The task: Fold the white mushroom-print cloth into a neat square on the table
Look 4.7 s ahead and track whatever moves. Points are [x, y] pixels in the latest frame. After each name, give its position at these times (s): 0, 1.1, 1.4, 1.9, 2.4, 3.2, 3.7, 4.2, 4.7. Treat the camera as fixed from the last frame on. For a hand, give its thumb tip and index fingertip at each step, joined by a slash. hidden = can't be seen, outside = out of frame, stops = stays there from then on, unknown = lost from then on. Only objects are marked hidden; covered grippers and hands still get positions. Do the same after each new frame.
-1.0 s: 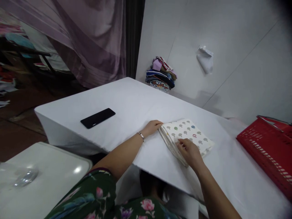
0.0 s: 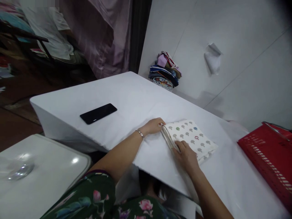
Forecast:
white mushroom-print cloth: [188, 139] [189, 136] [189, 137] [185, 142] [185, 141] [177, 130] [180, 128] stops
left hand: [162, 128]/[166, 126] [163, 125]/[166, 125] [172, 134]/[170, 134] [170, 133]/[168, 134] [168, 131]/[170, 129] [164, 110]/[165, 105] [196, 149]/[197, 143] [196, 146]/[195, 144] [195, 151]/[196, 147]
right hand: [175, 148]/[174, 143] [178, 151]/[173, 148] [183, 143]/[179, 145] [194, 125]/[193, 128] [195, 127]/[196, 132] [196, 134]/[193, 139] [202, 145]/[198, 143] [198, 152]/[199, 139] [201, 152]/[199, 139]

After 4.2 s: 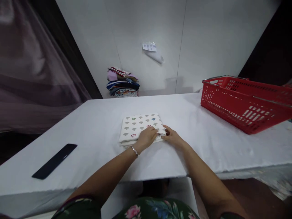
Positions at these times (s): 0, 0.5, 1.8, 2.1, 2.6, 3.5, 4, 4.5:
left hand: [157, 134]/[158, 133] [159, 138]/[160, 135] [135, 143]/[138, 143] [138, 145]/[138, 142] [134, 145]/[135, 144] [126, 151]/[128, 151] [123, 123]/[124, 126] [125, 124]/[125, 125]
right hand: [163, 137]/[162, 126] [164, 136]/[163, 126] [160, 138]/[156, 137] [157, 142]/[155, 137] [159, 141]/[157, 140] [139, 141]/[136, 136] [138, 151]/[131, 143] [137, 152]/[130, 145]

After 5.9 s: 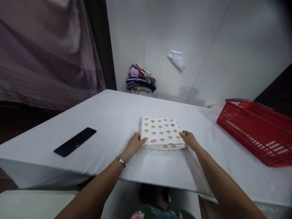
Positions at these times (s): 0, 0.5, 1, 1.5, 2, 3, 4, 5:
white mushroom-print cloth: [162, 132] [162, 133] [161, 132] [161, 133] [162, 133] [175, 130] stops
left hand: [147, 138]/[141, 139] [156, 127]/[152, 119] [153, 128]/[150, 123] [147, 123]/[141, 122] [148, 124]/[143, 120] [159, 130]/[154, 129] [164, 139]/[163, 139] [162, 133]/[164, 141]
right hand: [179, 133]/[179, 134] [170, 126]/[172, 118] [169, 126]/[172, 122] [174, 125]/[176, 128] [177, 126]/[177, 126] [165, 137]/[165, 127] [167, 131]/[165, 132] [165, 136]/[162, 132]

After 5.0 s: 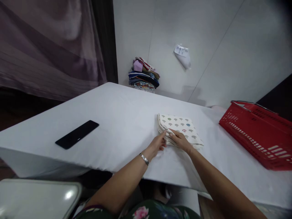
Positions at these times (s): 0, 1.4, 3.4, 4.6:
white mushroom-print cloth: [178, 130] [178, 130] [172, 132] [169, 127]
left hand: [167, 131]/[168, 139] [166, 135]/[166, 139] [164, 139]/[164, 140] [150, 133]/[146, 129]
right hand: [170, 134]/[166, 130] [182, 143]/[177, 134] unknown

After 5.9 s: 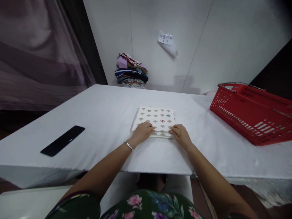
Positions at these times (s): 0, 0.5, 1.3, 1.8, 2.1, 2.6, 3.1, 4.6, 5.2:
white mushroom-print cloth: [156, 122] [156, 121] [155, 122] [162, 126] [162, 126] [161, 126] [162, 125] [159, 130] [152, 131]
left hand: [154, 131]/[156, 130] [150, 125]/[150, 124] [141, 119]/[136, 116] [147, 124]/[141, 120] [149, 117]/[142, 114] [149, 114]/[144, 114] [146, 116]/[150, 107] [140, 135]/[140, 132] [141, 129]/[137, 131]
right hand: [171, 131]/[168, 130] [173, 133]/[170, 134] [169, 118]/[175, 116] [176, 122]/[181, 118] [175, 117]/[182, 116] [174, 114]/[179, 113] [174, 115]/[174, 103] [178, 133]/[174, 128] [151, 124]/[152, 126]

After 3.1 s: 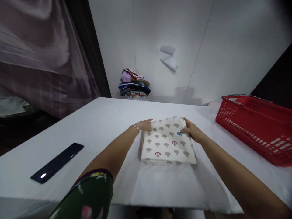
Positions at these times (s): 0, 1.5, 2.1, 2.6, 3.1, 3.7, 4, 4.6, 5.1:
white mushroom-print cloth: [168, 141] [165, 148] [157, 149] [157, 150] [156, 150] [156, 150] stops
left hand: [150, 131]/[153, 121] [144, 155]/[144, 150] [145, 147]/[141, 149] [144, 151]/[142, 154] [142, 153]/[143, 156] [141, 153]/[142, 157] [139, 147]/[138, 153] [143, 146]/[141, 151] [143, 151]/[141, 155]
right hand: [181, 131]/[179, 117] [186, 152]/[181, 146] [156, 141]/[157, 143] [146, 132]/[148, 135] [143, 134]/[146, 136] [143, 134]/[145, 137] [140, 136]/[144, 138] [140, 134]/[144, 137] [143, 135]/[143, 135]

